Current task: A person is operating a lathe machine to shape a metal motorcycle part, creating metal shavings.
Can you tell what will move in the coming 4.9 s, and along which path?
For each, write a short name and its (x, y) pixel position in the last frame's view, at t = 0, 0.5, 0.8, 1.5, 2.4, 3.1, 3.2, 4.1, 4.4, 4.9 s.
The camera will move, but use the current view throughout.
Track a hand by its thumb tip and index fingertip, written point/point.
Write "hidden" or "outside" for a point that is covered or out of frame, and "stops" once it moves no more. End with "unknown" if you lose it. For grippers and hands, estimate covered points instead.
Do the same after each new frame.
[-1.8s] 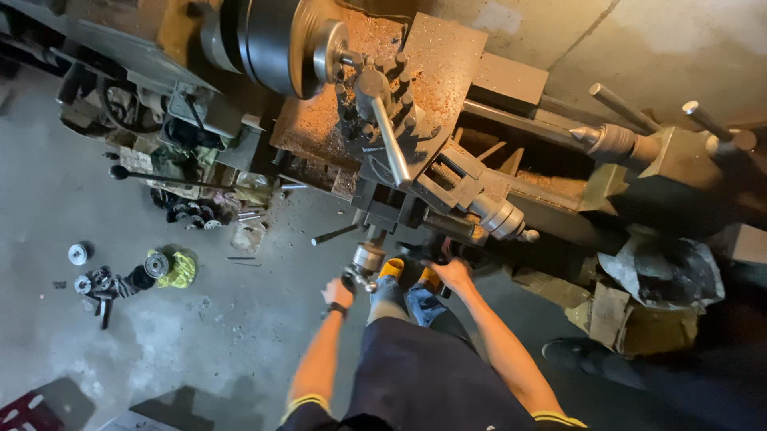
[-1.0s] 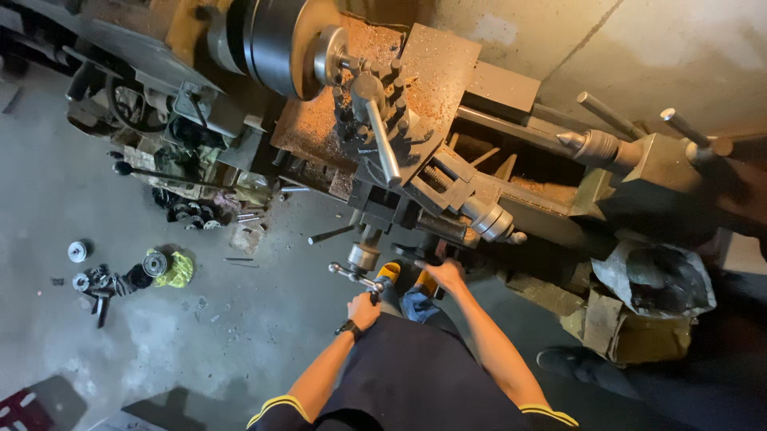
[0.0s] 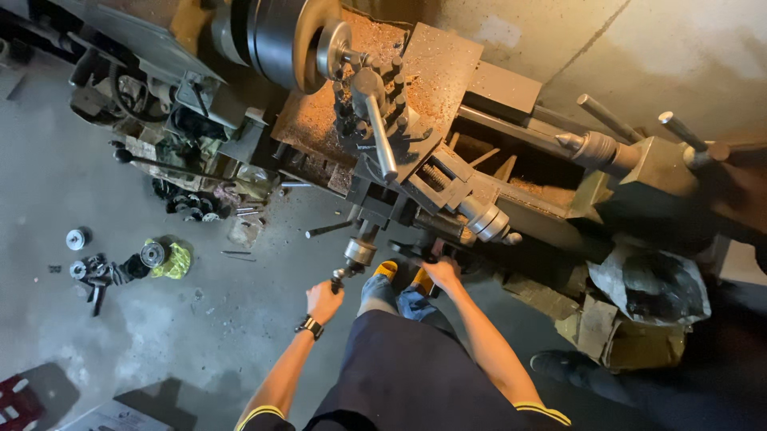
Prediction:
left hand: (341, 289)/(336, 295) (372, 291)/(369, 297) (361, 296)/(349, 285) (336, 275)/(333, 277) (362, 293)/(357, 297) (348, 275)/(349, 277) (365, 278)/(357, 282) (367, 292)/(363, 300) (373, 285)/(369, 292) (327, 272)/(324, 281)

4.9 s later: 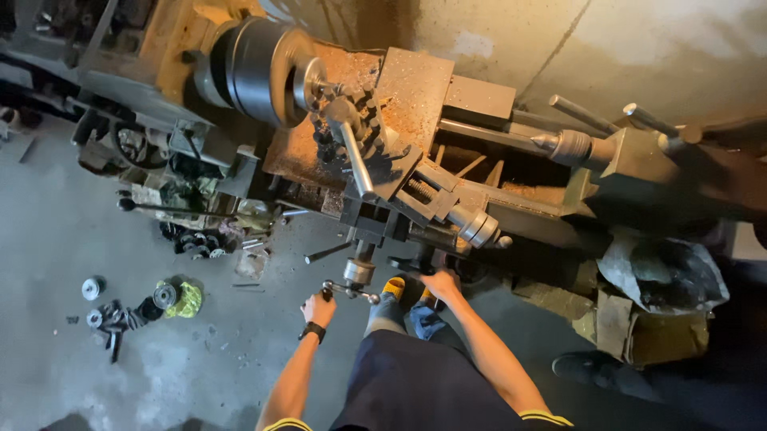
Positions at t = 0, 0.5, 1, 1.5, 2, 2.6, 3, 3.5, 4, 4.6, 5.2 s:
left hand: (331, 295)/(328, 304) (381, 310)/(377, 320) (365, 313)/(343, 297) (338, 306)/(334, 306) (368, 299)/(361, 304) (365, 314)/(360, 320) (334, 297)/(330, 303) (369, 300)/(363, 302) (333, 302)/(329, 309) (381, 314)/(377, 321) (338, 292)/(336, 297)

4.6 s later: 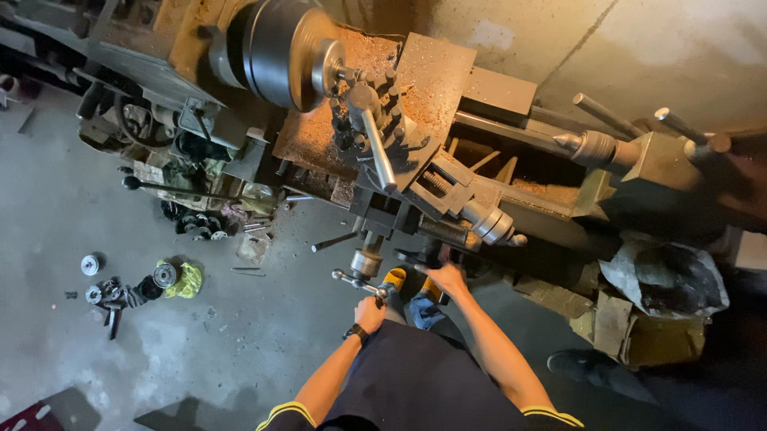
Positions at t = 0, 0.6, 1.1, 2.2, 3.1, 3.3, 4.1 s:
left hand: (384, 305)/(380, 312) (342, 281)/(339, 286) (369, 303)/(364, 312) (356, 307)/(352, 280) (374, 286)/(365, 297) (380, 300)/(376, 307) (336, 286)/(334, 292)

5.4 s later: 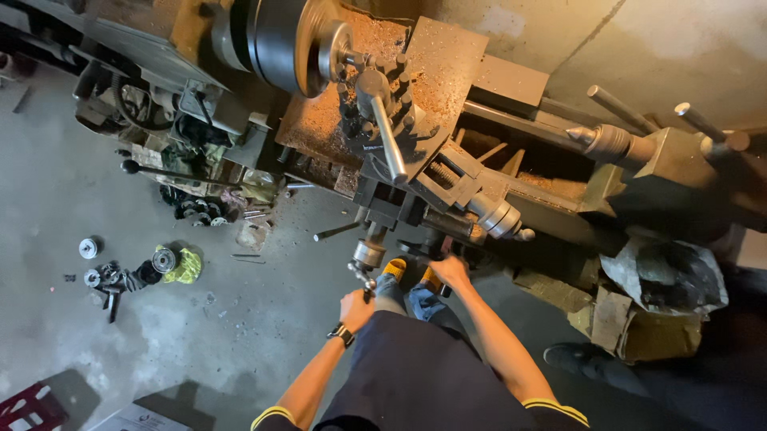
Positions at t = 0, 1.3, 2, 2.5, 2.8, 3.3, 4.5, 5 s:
left hand: (372, 298)/(368, 302) (385, 297)/(382, 303) (364, 294)/(355, 269) (347, 283)/(341, 284) (359, 277)/(355, 280) (388, 295)/(382, 300) (362, 280)/(354, 281) (340, 280)/(336, 286)

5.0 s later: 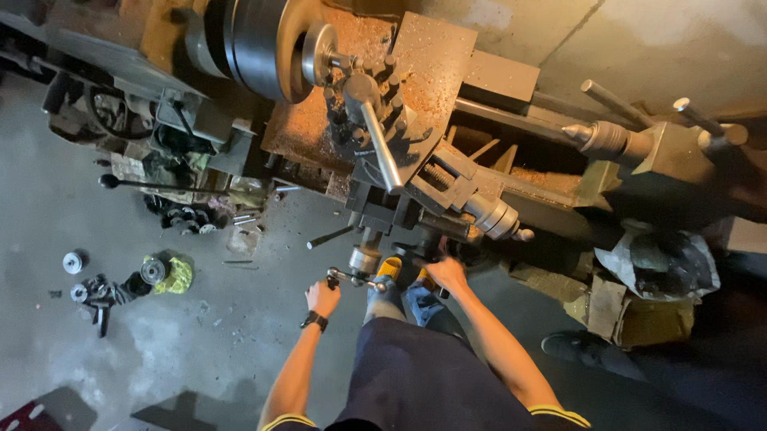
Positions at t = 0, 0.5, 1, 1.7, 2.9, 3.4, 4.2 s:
left hand: (336, 287)/(333, 293) (381, 304)/(377, 307) (345, 282)/(347, 289) (382, 298)/(380, 307) (365, 305)/(350, 279) (339, 291)/(335, 293) (384, 298)/(378, 305)

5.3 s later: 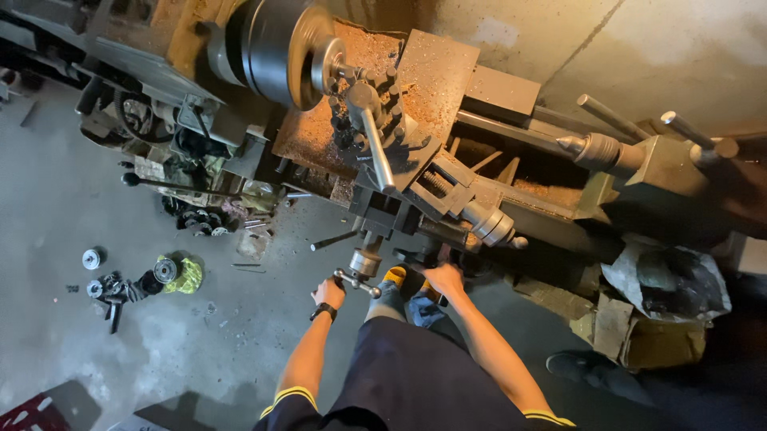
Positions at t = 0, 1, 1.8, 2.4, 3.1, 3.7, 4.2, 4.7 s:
black carriage handwheel: (418, 260) (417, 259) (417, 258) (419, 260) (445, 272) stops
long lever with black ball knob: (180, 187) (180, 187) (180, 187) (180, 187) (164, 186) (191, 186) stops
left hand: (341, 283)/(341, 285) (364, 304)/(359, 310) (334, 285)/(333, 290) (383, 305)/(378, 308) (200, 157)/(190, 162) (221, 217)/(220, 202) (228, 288)/(225, 292) (276, 277)/(273, 277)
right hand: (414, 270)/(432, 276) (414, 269)/(432, 272) (425, 275)/(433, 276) (413, 269)/(434, 278) (486, 325)/(506, 334) (385, 279)/(384, 289) (403, 274)/(410, 278) (451, 305)/(446, 315)

